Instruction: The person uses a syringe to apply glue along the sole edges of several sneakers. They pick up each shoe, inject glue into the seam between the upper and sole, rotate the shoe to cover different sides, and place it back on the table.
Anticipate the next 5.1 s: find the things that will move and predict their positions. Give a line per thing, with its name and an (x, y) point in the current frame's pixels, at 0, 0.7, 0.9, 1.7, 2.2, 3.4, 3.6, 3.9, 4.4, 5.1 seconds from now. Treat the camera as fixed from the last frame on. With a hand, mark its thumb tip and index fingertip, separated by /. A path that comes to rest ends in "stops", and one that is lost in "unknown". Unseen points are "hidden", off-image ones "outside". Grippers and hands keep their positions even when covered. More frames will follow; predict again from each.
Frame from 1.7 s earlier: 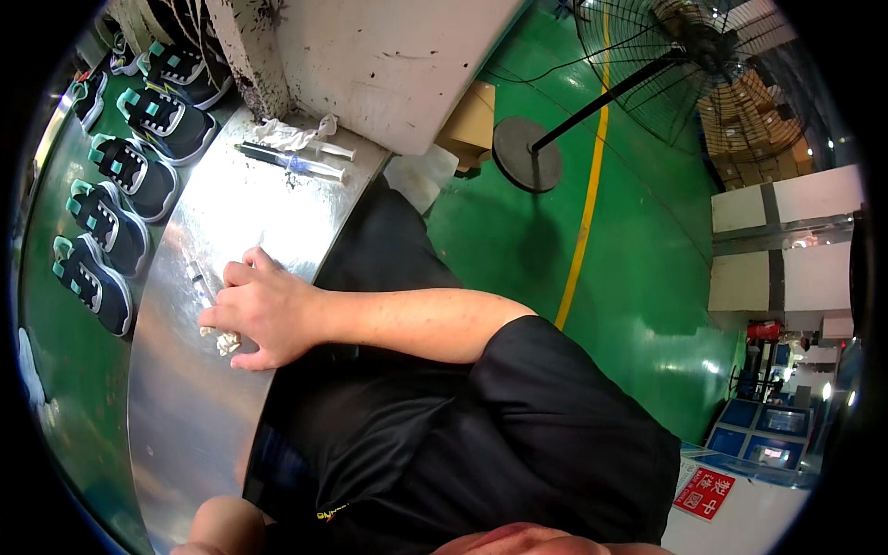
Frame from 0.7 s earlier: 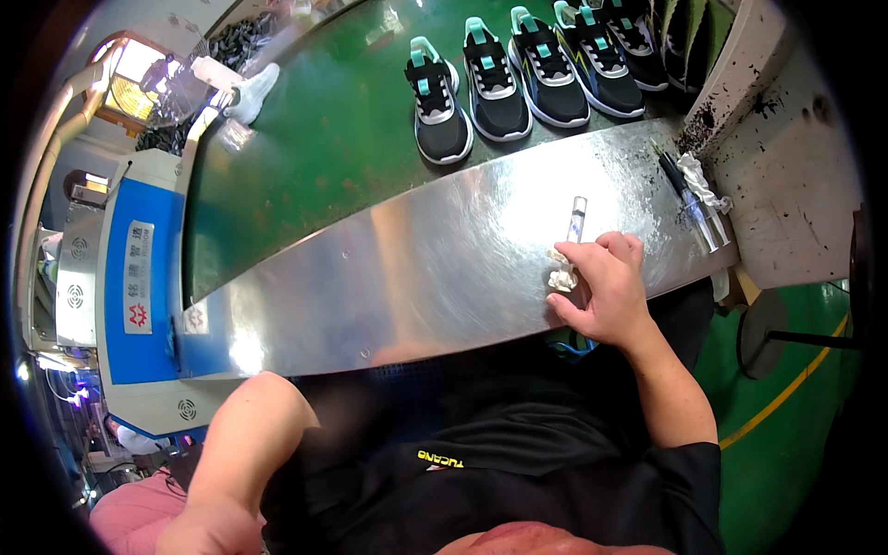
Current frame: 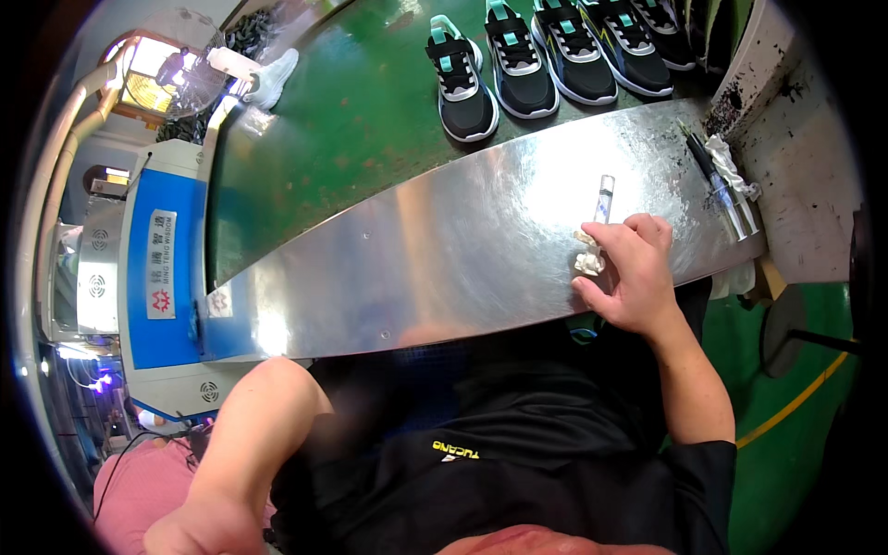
clear glue syringe with padded plunger: (602, 212) (596, 220) (603, 217) (611, 215) (615, 214) (606, 215) (606, 214) (612, 222) (677, 244) (574, 223)
light blue and lime sneaker: hidden hidden (221, 281) (221, 281) (234, 217) (355, 206) (434, 231) (452, 177) (422, 245) (458, 263)
left hand: outside outside outside (340, 228)/(339, 223) (271, 231)/(260, 239) (339, 287)/(320, 258) (428, 345)/(396, 284) (391, 197)/(397, 179) (389, 183)/(406, 147) (380, 236)/(387, 165)
right hand: (586, 282)/(589, 229) (582, 286)/(587, 234) (588, 287)/(594, 234) (597, 282)/(604, 229) (599, 279)/(610, 228) (593, 281)/(597, 228) (595, 279)/(597, 230) (600, 279)/(604, 231) (664, 303)/(676, 249) (722, 391)/(604, 240)

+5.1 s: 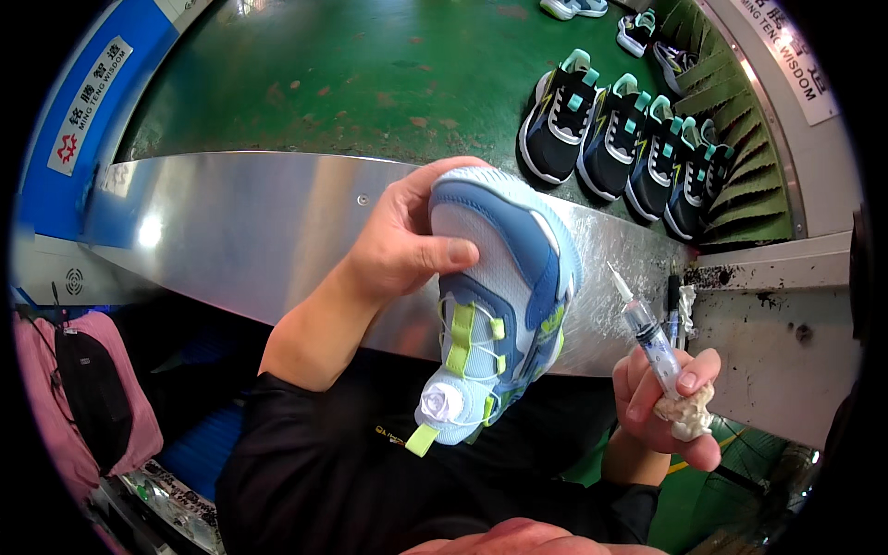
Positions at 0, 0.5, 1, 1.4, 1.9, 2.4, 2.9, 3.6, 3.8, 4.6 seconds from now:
clear glue syringe with padded plunger: (656, 350) (621, 330) (607, 320) (611, 319) (609, 325) (608, 327) (606, 337) (595, 353) stops
light blue and lime sneaker: (497, 305) (465, 310) (467, 301) (471, 290) (485, 283) (467, 287) (468, 282) (480, 279) (479, 279) (496, 269)
left hand: (472, 256)/(489, 167) (477, 305)/(504, 188) (480, 299)/(502, 186) (466, 284)/(484, 175) (455, 267)/(475, 166) (450, 289)/(475, 176) (450, 281)/(469, 171) (441, 256)/(462, 161) (440, 250)/(458, 159) (435, 228)/(452, 159)
right hand: (708, 474)/(685, 380) (735, 439)/(670, 365) (721, 434)/(652, 354) (716, 434)/(652, 354) (703, 438)/(646, 359) (704, 452)/(655, 369) (693, 461)/(646, 384) (635, 490)/(608, 400) (624, 493)/(601, 407) unknown

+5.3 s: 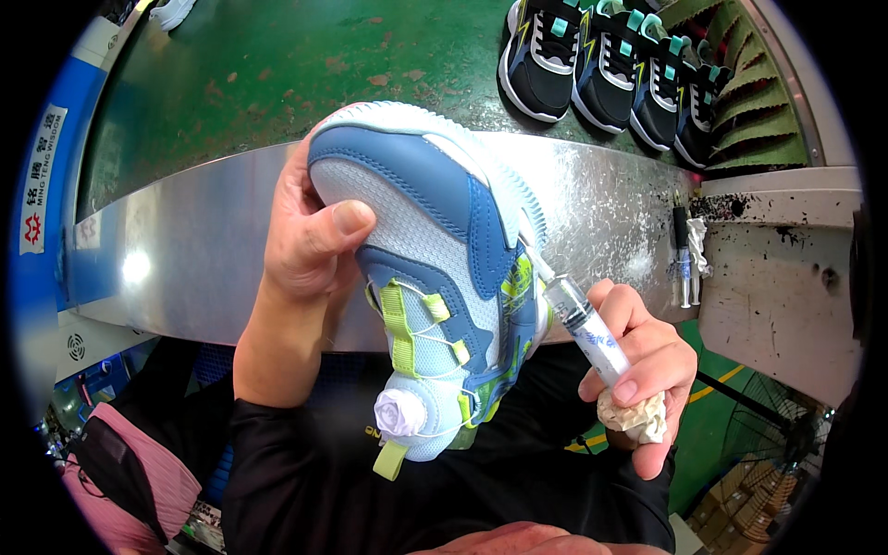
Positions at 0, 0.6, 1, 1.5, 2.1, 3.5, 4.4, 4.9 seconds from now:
clear glue syringe with padded plunger: (592, 337) (591, 329) (586, 322) (584, 333) (591, 333) (570, 352) (574, 375) (576, 373)
light blue and lime sneaker: (436, 277) (435, 275) (435, 265) (436, 266) (433, 273) (426, 256) (409, 261) (408, 258)
left hand: (358, 214)/(380, 121) (356, 213)/(373, 120) (358, 192)/(379, 120) (336, 166)/(383, 128) (305, 161)/(370, 133) (345, 109)/(380, 105) (313, 109)/(360, 101) (312, 106)/(362, 99)
right hand: (643, 486)/(610, 400) (642, 481)/(610, 391) (632, 470)/(602, 377) (637, 458)/(600, 380) (678, 422)/(621, 364) (623, 454)/(590, 389) (639, 459)/(598, 409) (648, 446)/(602, 405)

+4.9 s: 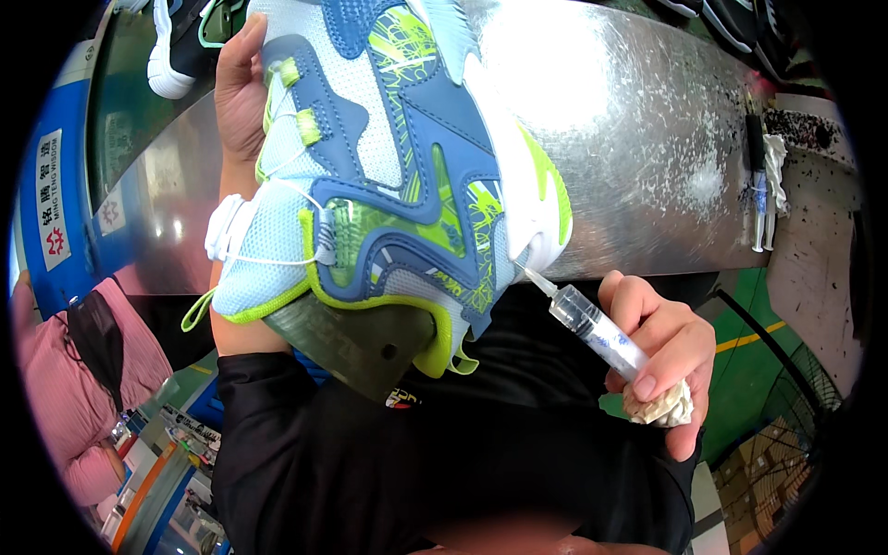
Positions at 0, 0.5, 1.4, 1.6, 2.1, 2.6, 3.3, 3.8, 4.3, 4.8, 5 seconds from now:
clear glue syringe with padded plunger: (606, 337) (621, 315) (589, 303) (579, 287) (554, 287) (563, 298) (593, 302) (589, 308) (557, 310) (548, 360) (566, 399)
light blue and lime sneaker: (391, 169) (387, 173) (360, 198) (348, 197) (338, 224) (366, 229) (379, 249) (389, 247) (391, 222) (389, 228) (399, 229)
left hand: (235, 29)/(295, 0) (244, 33)/(277, 35) (214, 122)/(259, 106) (210, 179)/(260, 151) (252, 306)/(274, 265) (296, 319)/(322, 273) (308, 313)/(335, 259) (319, 323)/(344, 261) (367, 387)/(408, 299) (395, 388)/(459, 313) (416, 388)/(476, 315)
right hand: (681, 466)/(634, 398) (717, 427)/(661, 358) (613, 442)/(605, 363) (590, 427)/(589, 347) (556, 421)/(559, 346) (570, 442)/(571, 362) (637, 473)/(612, 360) (616, 471)/(605, 367) (571, 478)/(564, 384) (567, 511)/(556, 431) (581, 541)/(571, 466)

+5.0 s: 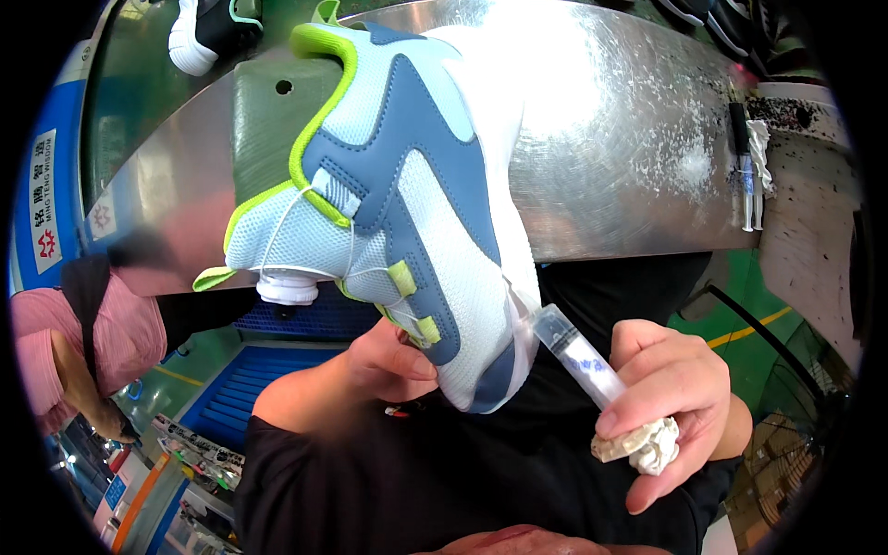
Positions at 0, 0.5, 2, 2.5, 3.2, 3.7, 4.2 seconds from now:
clear glue syringe with padded plunger: (586, 364) (655, 417) (632, 376) (700, 245) (684, 208) (695, 151) (678, 156)
light blue and lime sneaker: (402, 215) (464, 220) (539, 149) (445, 218) (418, 216) outside outside
black sneaker with teal tabs and yellow lightning stripe: (212, 32) (212, 32) (212, 32) (212, 32) (212, 32) (212, 32) outside
left hand: (425, 376)/(481, 300) (516, 348)/(560, 313) (629, 247)/(676, 239) (516, 352)/(548, 305) (480, 361)/(512, 307) (395, 26)/(430, 5) (246, 29)/outside
right hand: (617, 512)/(601, 428) outside/(651, 486) (576, 423)/(600, 413) (668, 334)/(689, 260) (651, 290)/(673, 218) (641, 217)/(676, 169) (627, 223)/(661, 175)

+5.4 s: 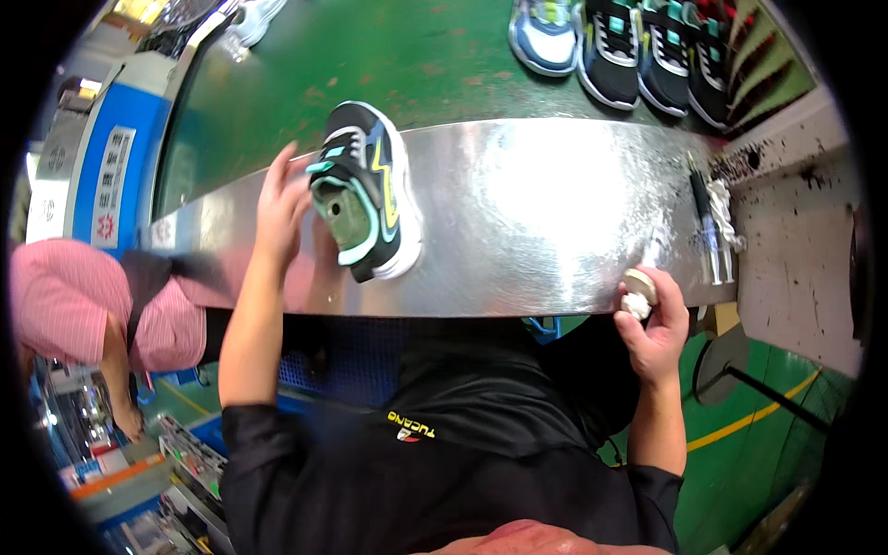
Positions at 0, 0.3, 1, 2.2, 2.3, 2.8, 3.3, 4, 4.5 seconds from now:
clear glue syringe with padded plunger: (648, 261) (662, 282) (582, 234) (516, 235) (529, 240) (549, 255) (549, 282) (564, 345) (555, 350)
black sneaker with teal tabs and yellow lightning stripe: (368, 191) (382, 191) (449, 255) (442, 258) (445, 255) (442, 250) (442, 249) (442, 249) (413, 255)
left hand: (305, 177)/(298, 150) (359, 106)/(365, 114) (386, 218)/(403, 136) (386, 234)/(403, 146) (382, 224)/(402, 139) (381, 186)/(401, 138) (374, 162)/(406, 137) (377, 139)/(409, 130) (345, 157)/(383, 152)
right hand: (618, 312)/(638, 269) (657, 336)/(664, 288) (770, 409)/(627, 261) (677, 378)/(562, 247) (672, 384)/(575, 261) (665, 405)/(574, 288) (630, 414)/(567, 317) (626, 444)/(581, 377) (591, 449)/(567, 383)

